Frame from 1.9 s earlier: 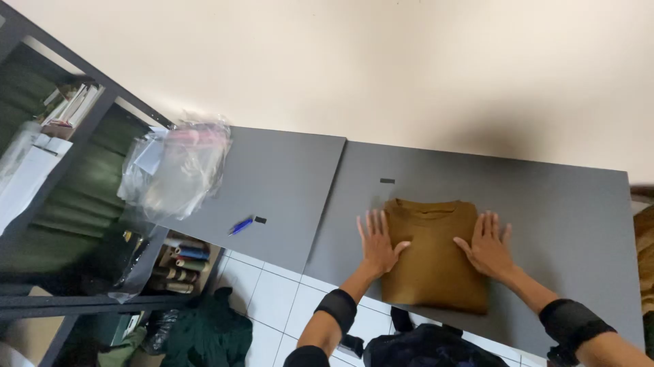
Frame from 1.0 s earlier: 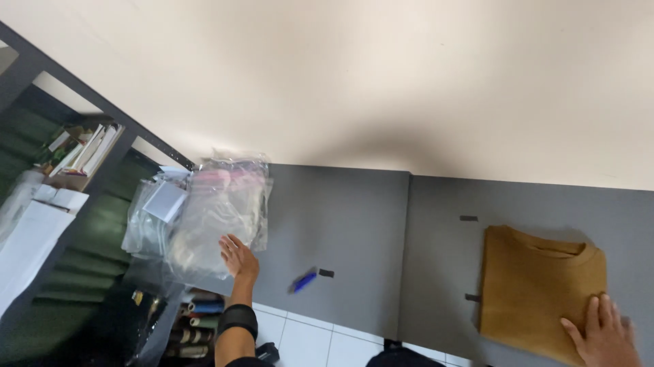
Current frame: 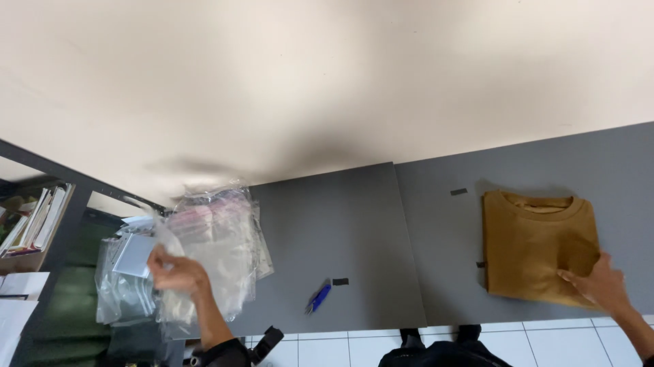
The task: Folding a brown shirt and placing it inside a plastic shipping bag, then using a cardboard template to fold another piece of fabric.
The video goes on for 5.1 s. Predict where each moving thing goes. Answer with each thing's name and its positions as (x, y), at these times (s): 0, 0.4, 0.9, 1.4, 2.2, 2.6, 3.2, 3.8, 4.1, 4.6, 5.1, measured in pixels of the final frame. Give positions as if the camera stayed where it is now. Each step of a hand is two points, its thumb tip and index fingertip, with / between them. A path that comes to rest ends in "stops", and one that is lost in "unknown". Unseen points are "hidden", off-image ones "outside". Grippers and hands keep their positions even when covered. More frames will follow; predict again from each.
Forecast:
folded brown shirt: (541, 248) (568, 235) outside outside stops
clear plastic bag: (199, 250) (386, 185) (570, 193) outside outside outside outside outside outside outside (650, 175)
left hand: (164, 249)/(160, 246) (440, 235)/(449, 231) (605, 254)/(609, 249) (613, 203)/(620, 191) (638, 216)/(621, 205) outside (647, 186)/(632, 178) outside outside (630, 243)/(634, 231) (625, 237)/(622, 214)
right hand: (557, 272)/(603, 256) (595, 256)/(631, 229) outside outside outside outside outside outside outside outside/(649, 198) (634, 195)/(624, 191)

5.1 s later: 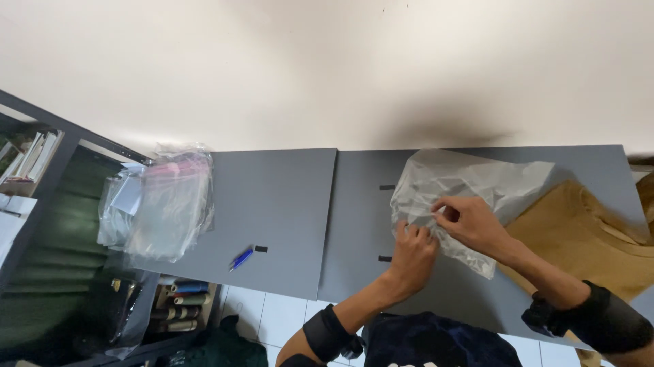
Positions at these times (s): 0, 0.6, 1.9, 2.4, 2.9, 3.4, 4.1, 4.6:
clear plastic bag: (460, 202) (451, 207) (431, 211) (420, 218) (431, 258) (441, 260) (449, 278) (459, 272)
left hand: (428, 251)/(432, 231) (425, 262)/(430, 249) (367, 219)/(369, 215) (419, 228)/(418, 230) (428, 232)/(426, 232) (407, 224)/(411, 221) (433, 234)/(432, 234) (435, 238)/(434, 238)
right hand: (435, 216)/(435, 211) (434, 225)/(444, 195) (465, 246)/(462, 239) (437, 256)/(447, 241) (442, 231)/(446, 226) (470, 234)/(468, 230) (456, 226)/(457, 216) (480, 211)/(479, 206)

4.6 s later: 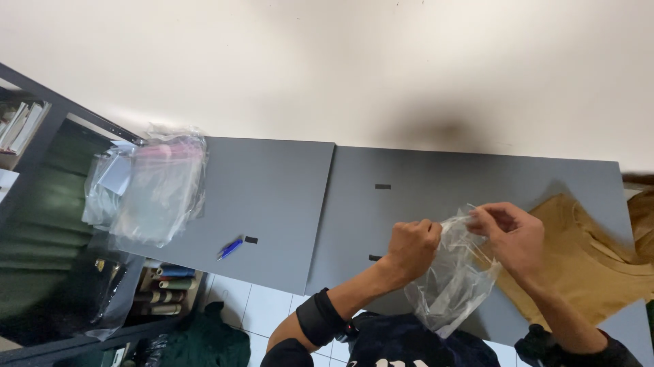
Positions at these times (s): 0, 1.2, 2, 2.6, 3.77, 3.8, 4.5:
clear plastic bag: (453, 273) (443, 213) (490, 199) (508, 216) (450, 216) (452, 213) (387, 245)
left hand: (431, 238)/(430, 238) (433, 187)/(421, 194) (425, 219)/(419, 220) (439, 270)/(428, 268) (414, 285)/(417, 281) (412, 284)/(414, 281) (346, 263)/(343, 269)
right hand: (479, 214)/(477, 208) (445, 244)/(468, 189) (496, 224)/(510, 191) (465, 208)/(470, 194) (414, 247)/(414, 209) (413, 246)/(417, 212) (498, 258)/(481, 225)

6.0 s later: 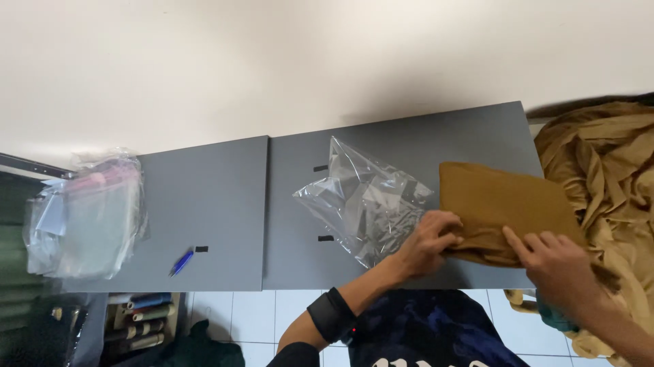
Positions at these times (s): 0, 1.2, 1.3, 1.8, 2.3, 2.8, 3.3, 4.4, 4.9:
folded brown shirt: (508, 214) (502, 268) (500, 264) (506, 279) (491, 274) (468, 294) (451, 309) (446, 276) (443, 236)
clear plastic bag: (366, 204) (366, 204) (366, 204) (366, 204) (382, 202) (381, 196) (390, 211) (415, 189) (414, 154)
left hand: (445, 245)/(458, 235) (442, 249)/(439, 235) (441, 247)/(435, 235) (423, 282)/(421, 259) (423, 279)/(405, 236) (358, 212)/(368, 198) (389, 203)/(383, 193) (392, 219)/(400, 197) (403, 221)/(409, 190)
right hand: (529, 259)/(505, 229) (486, 265)/(492, 254) (485, 255)/(498, 254) (489, 273)/(499, 263) (472, 257)/(474, 225) (451, 273)/(454, 242) (451, 296)/(428, 276) (444, 249)/(444, 238) (443, 221)/(436, 222)

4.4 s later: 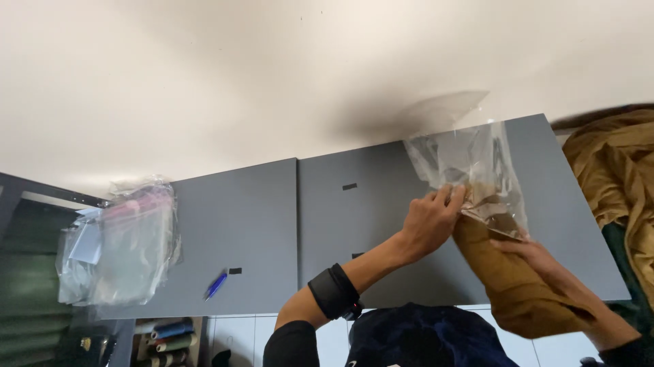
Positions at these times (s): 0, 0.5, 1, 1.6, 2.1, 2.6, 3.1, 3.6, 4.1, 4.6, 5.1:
folded brown shirt: (506, 267) (494, 230) (494, 210) (514, 186) (441, 230) (445, 222) (426, 227) (434, 237) (428, 223) (429, 246) (422, 188)
clear plastic bag: (470, 178) (467, 144) (475, 162) (533, 187) (441, 224) (445, 218) (426, 224) (434, 235) (429, 222) (430, 247) (426, 197)
left hand: (451, 208)/(459, 185) (469, 205)/(477, 172) (499, 213)/(507, 183) (460, 241)/(461, 216) (400, 219)/(385, 223) (403, 233)/(392, 222) (393, 226)/(371, 223) (391, 242)/(389, 249) (406, 248)/(401, 250) (403, 279)/(399, 276) (383, 230)/(378, 224)
right hand: (499, 241)/(495, 232) (491, 215)/(481, 219) (478, 244)/(476, 222) (498, 170)/(505, 157) (442, 223)/(432, 194) (443, 235)/(445, 200) (449, 262)/(437, 237) (476, 311)/(459, 301) (490, 249)/(491, 249) (493, 273)/(489, 276) (501, 205)/(496, 209)

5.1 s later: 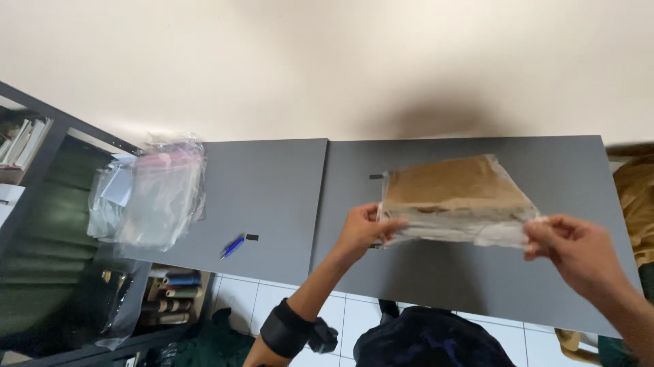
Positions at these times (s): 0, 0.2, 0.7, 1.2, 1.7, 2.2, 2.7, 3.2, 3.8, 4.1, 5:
folded brown shirt: (453, 191) (439, 235) (426, 227) (426, 227) (426, 227) (426, 227) (426, 227) (426, 238) (438, 216) (436, 224) (431, 261)
clear plastic bag: (455, 201) (440, 242) (427, 233) (427, 233) (427, 233) (427, 233) (427, 233) (428, 243) (443, 211) (438, 220) (431, 256)
left hand: (401, 225)/(397, 218) (389, 274)/(370, 281) (430, 224)/(421, 187) (423, 229)/(417, 198) (423, 238)/(415, 203) (427, 275)/(417, 226) (412, 211)/(403, 179) (407, 195)/(401, 181) (398, 274)/(386, 280) (385, 239)/(378, 225) (389, 193)/(385, 190)
right hand: (532, 225)/(525, 228) (512, 290)/(514, 297) (421, 208)/(431, 179) (423, 227)/(431, 198) (427, 238)/(432, 208) (427, 256)/(431, 224) (429, 211)/(435, 179) (470, 251)/(491, 237) (415, 206)/(418, 184) (418, 277)/(406, 243) (457, 191)/(458, 188)

